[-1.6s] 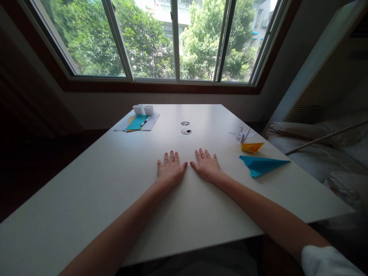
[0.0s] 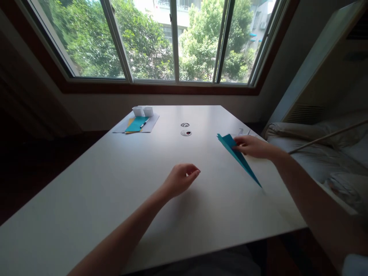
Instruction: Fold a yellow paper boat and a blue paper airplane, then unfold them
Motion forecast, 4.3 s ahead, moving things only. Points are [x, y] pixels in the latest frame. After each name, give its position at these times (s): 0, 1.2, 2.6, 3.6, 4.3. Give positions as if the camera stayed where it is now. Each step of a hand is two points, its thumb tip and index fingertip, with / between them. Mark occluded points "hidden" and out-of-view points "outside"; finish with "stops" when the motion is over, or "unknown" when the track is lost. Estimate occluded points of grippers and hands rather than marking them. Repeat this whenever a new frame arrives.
blue paper airplane / sheet: [235, 154] [201, 139] [199, 145] [195, 139] [185, 134]
left hand: [199, 171]/[200, 175] [198, 156]/[193, 156] [191, 154]/[188, 153] [195, 154]/[183, 147] [181, 149]/[173, 150]
right hand: [232, 149]/[230, 149] [205, 155]/[206, 149] [204, 157]/[203, 156] [204, 158]/[202, 155] [210, 154]/[210, 154]

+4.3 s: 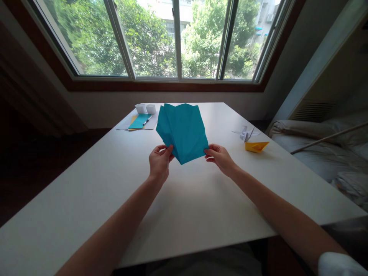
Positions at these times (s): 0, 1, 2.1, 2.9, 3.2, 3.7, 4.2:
blue paper airplane / sheet: [183, 131] [191, 151] [190, 156] [197, 172] stops
left hand: [175, 145]/[168, 146] [168, 151]/[164, 143] [178, 158]/[172, 158] [187, 182]/[182, 155] [182, 184]/[180, 155] [187, 181]/[179, 153] [181, 185]/[177, 155]
right hand: [204, 150]/[205, 150] [203, 155]/[206, 149] [204, 166]/[200, 168] [202, 195]/[194, 162] [204, 194]/[195, 163] [194, 172]/[191, 159] [189, 176]/[183, 164]

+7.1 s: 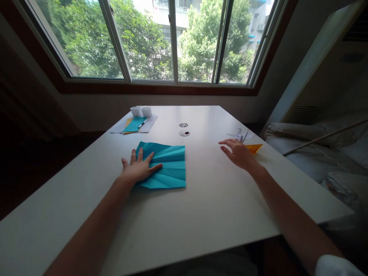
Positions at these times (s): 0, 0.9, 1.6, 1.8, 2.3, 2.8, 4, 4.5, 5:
blue paper airplane / sheet: [161, 164] [116, 160] [109, 162] stops
yellow paper boat / sheet: [253, 149] [242, 149] [186, 152] [183, 154] [173, 154] [173, 159] [177, 166] [183, 164] [182, 165]
left hand: [161, 164]/[153, 152] [140, 156]/[132, 152] [194, 172]/[190, 152] [184, 159]/[185, 151] [176, 157]/[177, 155] [174, 156]/[172, 156] [182, 168]/[182, 159] [177, 166]/[181, 158] [175, 162]/[180, 156]
right hand: [222, 148]/[219, 143] [241, 149]/[238, 146] [191, 164]/[195, 164] [191, 166]/[195, 165] [190, 169]/[192, 168] [190, 171]/[193, 174] [196, 162]/[195, 162] [207, 151]/[205, 153] [205, 153]/[204, 150]

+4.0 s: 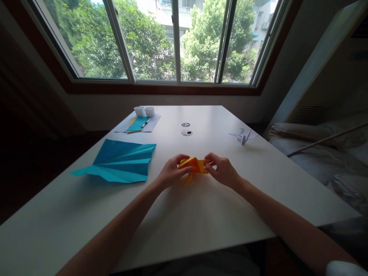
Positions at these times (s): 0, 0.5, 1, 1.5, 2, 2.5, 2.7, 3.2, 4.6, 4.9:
yellow paper boat / sheet: [193, 166] [198, 164] [197, 165] [192, 164] [196, 170] [192, 169] [190, 170] [193, 171] [201, 175] [203, 175]
left hand: [193, 168]/[191, 160] [188, 166]/[191, 158] [187, 162]/[190, 156] [187, 159]/[190, 160] [192, 176]/[195, 161] [189, 167]/[189, 164] [191, 168]/[190, 164] [190, 175]/[192, 168] [186, 162]/[190, 162] [187, 163]/[191, 163]
right hand: [206, 163]/[204, 162] [216, 152]/[214, 154] [214, 154]/[213, 151] [208, 165]/[200, 159] [205, 164]/[205, 166] [202, 169]/[198, 167] [197, 182]/[196, 175] [202, 168]/[201, 171] [202, 167]/[196, 165] [201, 167]/[195, 164]

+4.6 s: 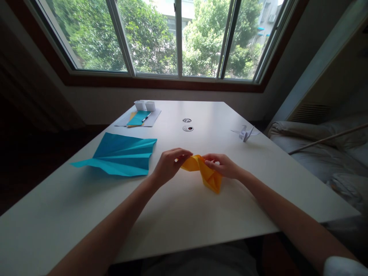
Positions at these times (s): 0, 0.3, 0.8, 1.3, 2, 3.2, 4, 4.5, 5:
yellow paper boat / sheet: [204, 169] [207, 170] [205, 153] [204, 152] [196, 155] [185, 147] [195, 151] [195, 151] [194, 146]
left hand: [189, 156]/[194, 157] [190, 157]/[194, 157] [186, 153]/[187, 151] [194, 155]/[184, 145] [195, 157]/[196, 154] [180, 150]/[180, 146] [190, 154]/[188, 147] [192, 159]/[183, 155] [173, 145]/[172, 147]
right hand: [205, 162]/[199, 160] [205, 162]/[198, 159] [215, 145]/[211, 147] [216, 144]/[213, 143] [210, 151]/[209, 145] [212, 160]/[208, 159] [206, 162]/[202, 155] [204, 162]/[203, 149] [211, 158]/[208, 146]

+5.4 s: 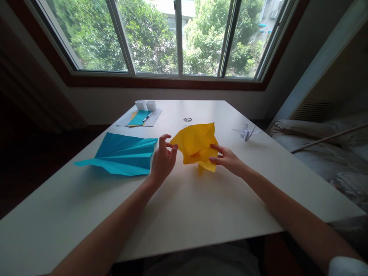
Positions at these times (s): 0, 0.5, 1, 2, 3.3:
yellow paper boat / sheet: [197, 145] [198, 142] [197, 142] [199, 162] [199, 168]
left hand: [179, 147]/[173, 139] [188, 153]/[188, 144] [183, 153]/[184, 140] [175, 159]/[179, 159] [187, 162]/[178, 151]
right hand: [209, 158]/[207, 146] [207, 155]/[210, 143] [205, 160]/[208, 144] [224, 172]/[215, 153] [216, 186]/[209, 154]

